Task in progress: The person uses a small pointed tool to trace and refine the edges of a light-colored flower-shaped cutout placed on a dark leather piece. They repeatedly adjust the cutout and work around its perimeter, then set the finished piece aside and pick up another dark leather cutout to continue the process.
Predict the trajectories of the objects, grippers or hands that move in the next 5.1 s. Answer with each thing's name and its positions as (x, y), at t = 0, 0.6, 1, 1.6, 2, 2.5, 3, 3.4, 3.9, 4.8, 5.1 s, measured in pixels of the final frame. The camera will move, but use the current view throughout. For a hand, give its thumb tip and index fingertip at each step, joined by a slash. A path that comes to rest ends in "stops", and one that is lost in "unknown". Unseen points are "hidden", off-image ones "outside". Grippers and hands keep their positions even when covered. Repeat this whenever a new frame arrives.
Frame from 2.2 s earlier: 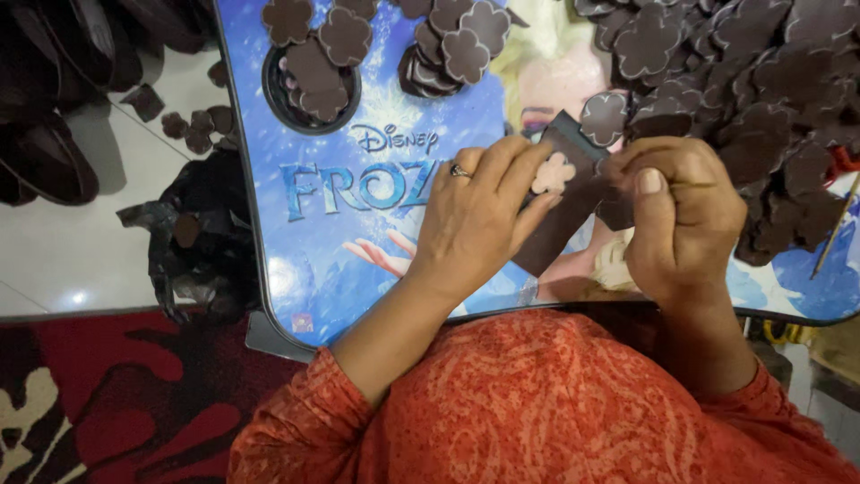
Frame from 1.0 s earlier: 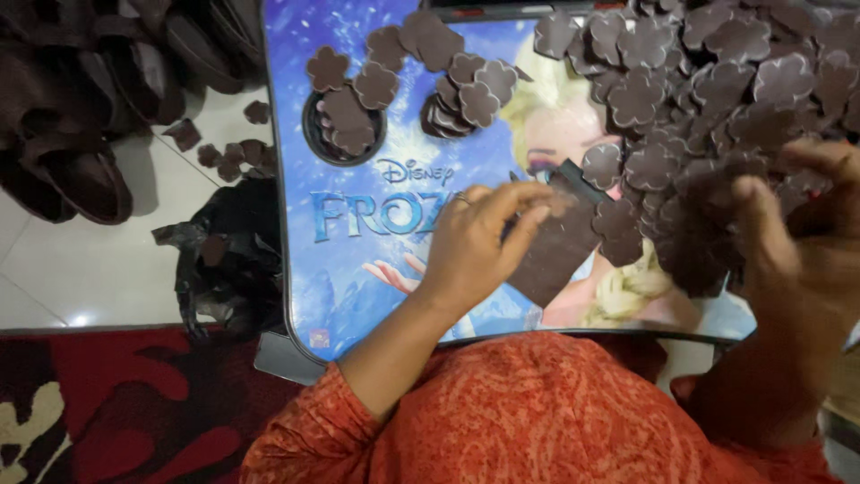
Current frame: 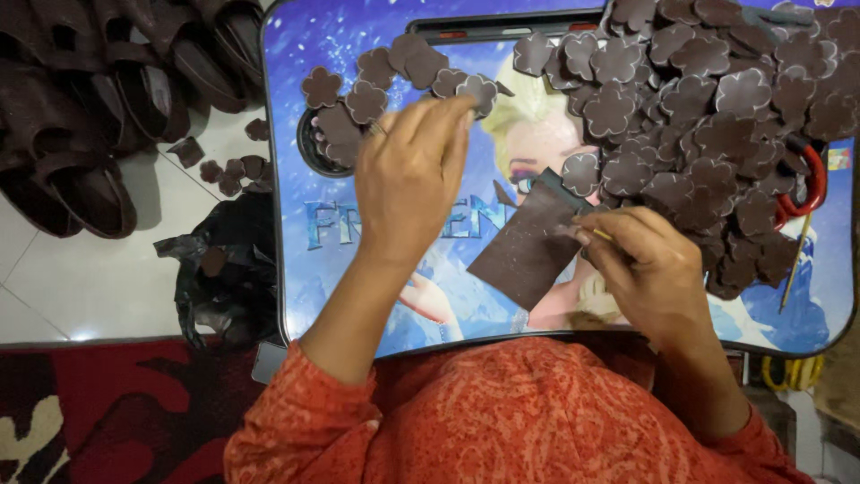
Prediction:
light pink flower template: (570, 230) (569, 235) (540, 248) stops
thin yellow tracing tool: (602, 234) (591, 238) (584, 240) (566, 247) (603, 242) (583, 255) stops
left hand: (466, 122)/(466, 106) (521, 268)/(517, 225) (525, 274)/(522, 229) (520, 274)/(528, 227) (531, 265)/(528, 228) (528, 265)/(527, 228) (527, 263)/(525, 228) (530, 265)/(528, 228) (528, 265)/(526, 223) (524, 259)/(518, 232) (524, 260)/(517, 231)
right hand: (585, 238)/(583, 220) (586, 239)/(594, 216) (556, 249)/(559, 224) (551, 251)/(556, 229) (575, 250)/(582, 226) (558, 263)/(564, 238) (562, 258)/(563, 237) stops

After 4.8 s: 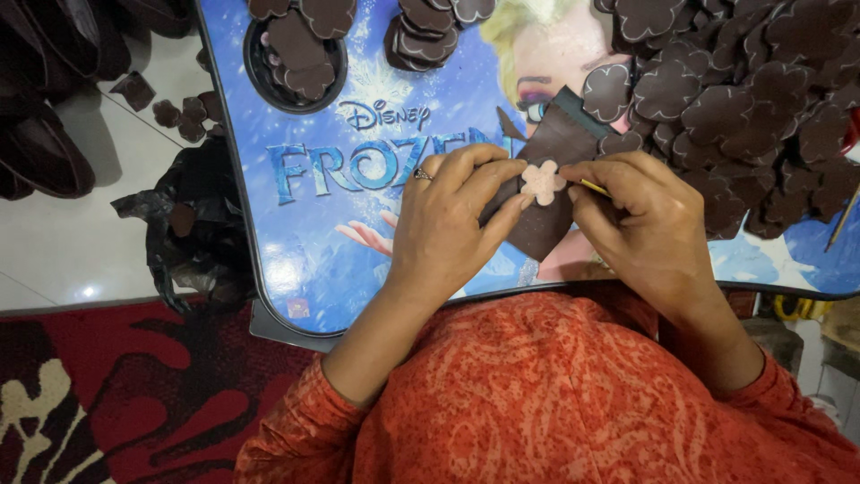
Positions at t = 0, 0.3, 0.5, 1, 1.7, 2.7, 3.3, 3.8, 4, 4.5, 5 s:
light pink flower template: (542, 181) (542, 181) (541, 181) (549, 174) (557, 168) (557, 169) (556, 168) (556, 166) (554, 165) stops
thin yellow tracing tool: (594, 186) (592, 186) (586, 185) (687, 180) (602, 190) (623, 168) (614, 170) (629, 160) (626, 170) (630, 174) (632, 180)
dark leather flower cutout: (540, 183) (541, 183) (541, 183) (547, 175) (555, 170) (556, 169) (554, 168) stops
left hand: (527, 198)/(520, 167) (526, 199)/(519, 165) (527, 200)/(523, 152) (524, 231)/(545, 177) (538, 230)/(550, 179) (539, 232)/(549, 179) (537, 225)/(544, 185) (538, 219)/(554, 165) (536, 219)/(555, 162) (535, 215)/(556, 161) (565, 226)/(558, 163)
right hand: (575, 191)/(569, 165) (574, 193)/(568, 167) (562, 191)/(567, 166) (663, 162)/(631, 154) (575, 182)/(563, 181) (595, 156)/(593, 162) (590, 162)/(592, 168) (604, 152)/(605, 159) (604, 159)/(607, 172) (601, 165)/(600, 172) (611, 174)/(609, 180)

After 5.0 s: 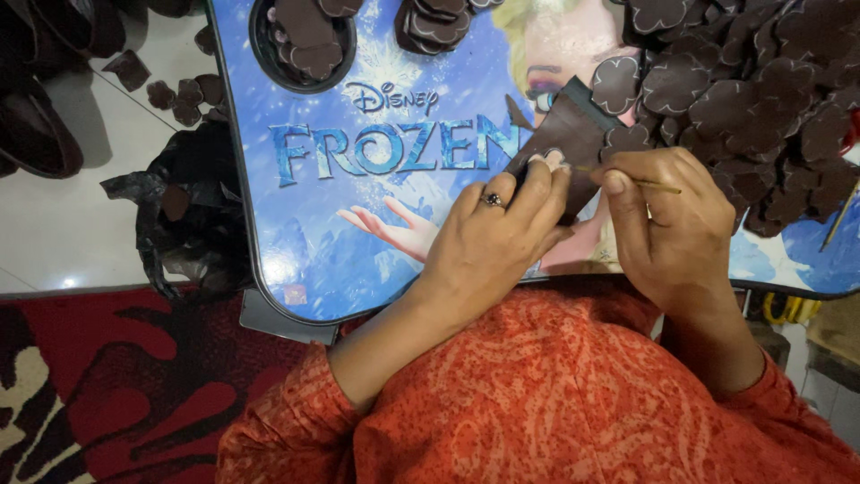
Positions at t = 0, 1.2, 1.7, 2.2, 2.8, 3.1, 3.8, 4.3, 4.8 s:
thin yellow tracing tool: (632, 181) (591, 206) (601, 203) (606, 212) (615, 198) (617, 195) (615, 199) (605, 205) (705, 196)
left hand: (563, 227)/(559, 163) (553, 177)/(561, 168) (546, 183)/(560, 169) (548, 181)/(560, 170) (552, 184)/(554, 172) (549, 184)/(551, 171) (550, 184)/(555, 172) (552, 182)/(552, 169) (560, 163)/(567, 135)
right hand: (611, 175)/(609, 181) (567, 199)/(567, 193) (576, 195)/(577, 192) (582, 203)/(584, 201) (593, 192)/(594, 194) (594, 185)/(595, 193) (592, 187)/(594, 193) (581, 197)/(584, 200) (672, 174)/(652, 192)

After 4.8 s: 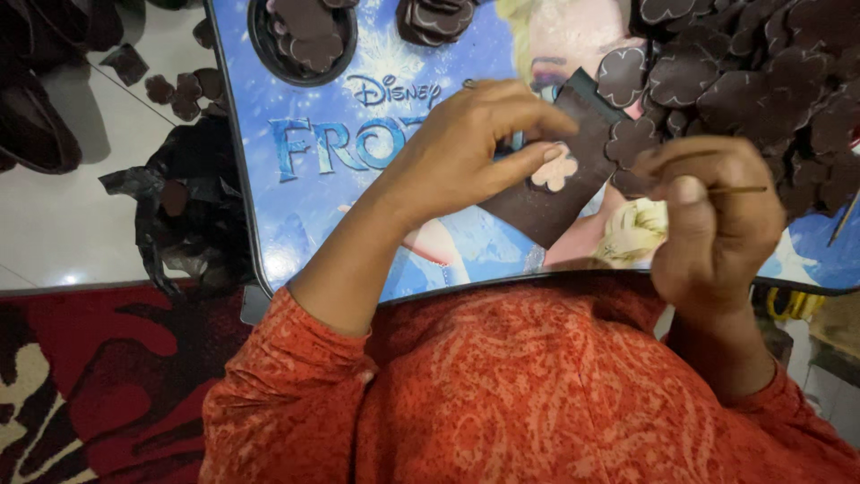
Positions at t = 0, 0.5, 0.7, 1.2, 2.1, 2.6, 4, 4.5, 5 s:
light pink flower template: (554, 167) (551, 135) (529, 93) (526, 99) (565, 145) (604, 139) (553, 170) (553, 174) (559, 175)
thin yellow tracing tool: (712, 190) (626, 157) (600, 161) (600, 161) (600, 160) hidden (602, 160) (607, 168) (633, 168)
dark leather flower cutout: hidden outside outside outside outside (539, 14) (529, 174) (545, 175) (552, 176)
left hand: (564, 157)/(571, 129) (546, 145)/(548, 120) (526, 83)/(527, 62) (517, 92)/(526, 69) (480, 34)/outside (528, 23)/(524, 17) (528, 196)/(529, 163) (519, 184)/(530, 165) (543, 191)/(536, 165)
right hand: (678, 168)/(657, 186) (612, 164)/(610, 150) (565, 180)/(587, 142) (608, 166)/(624, 137) (579, 160)/(584, 136) (619, 146)/(618, 122) (569, 167)/(575, 150) (570, 169)/(579, 162) (592, 172)/(603, 154)

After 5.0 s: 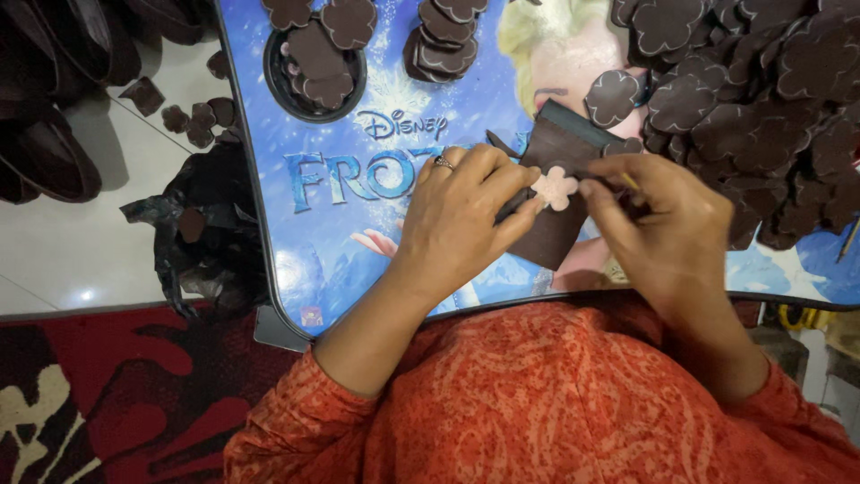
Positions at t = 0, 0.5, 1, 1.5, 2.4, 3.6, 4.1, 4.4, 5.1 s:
thin yellow tracing tool: (628, 180) (605, 203) (606, 197) (629, 183) (604, 189) (602, 188) (667, 197) (709, 203) (603, 184)
dark leather flower cutout: (548, 190) (547, 188) (547, 188) (547, 187) (548, 188) (546, 185) (546, 182) (547, 181) (556, 174)
left hand: (539, 205)/(531, 179) (534, 203)/(529, 175) (532, 203)/(527, 172) (532, 202)/(525, 173) (520, 210)/(527, 173) (529, 202)/(523, 170) (529, 204)/(556, 173) (520, 222)/(551, 180) (541, 228)/(548, 205)
right hand: (588, 184)/(598, 167) (571, 202)/(578, 183) (568, 201)/(573, 176) (600, 185)/(599, 167) (573, 192)/(578, 167) (570, 191)/(576, 166) (596, 172)/(598, 175) (700, 175)/(653, 184) (580, 180)/(573, 175)

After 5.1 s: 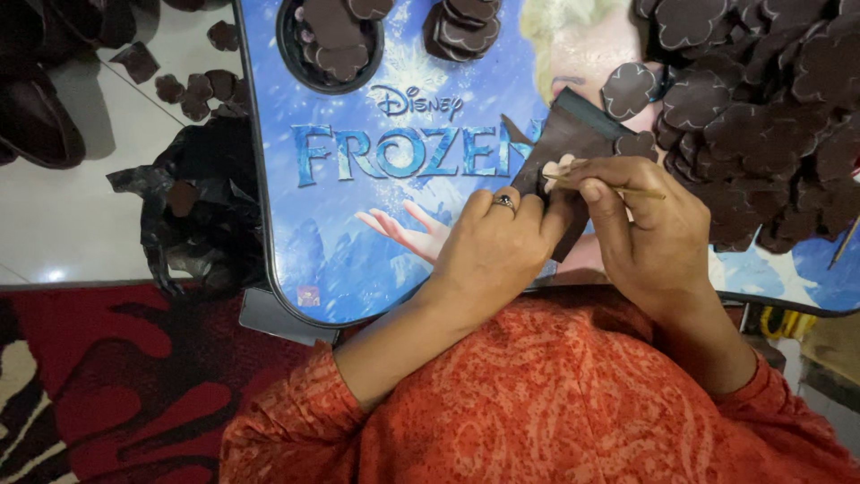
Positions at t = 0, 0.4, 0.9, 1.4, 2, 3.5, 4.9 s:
thin yellow tracing tool: (607, 186) (604, 205) (608, 208) (630, 189) (634, 174) (635, 180) (627, 204)
left hand: (541, 227)/(548, 204) (544, 226)/(557, 197) (547, 226)/(551, 206) (549, 226)/(559, 183) (543, 225)/(560, 180) (534, 218)/(567, 164) (546, 190)/(566, 167)
right hand: (584, 181)/(578, 175) (572, 191)/(576, 183) (583, 199)/(585, 189) (606, 174)/(598, 171) (604, 158)/(601, 172) (612, 167)/(606, 174) (603, 190)/(607, 191)

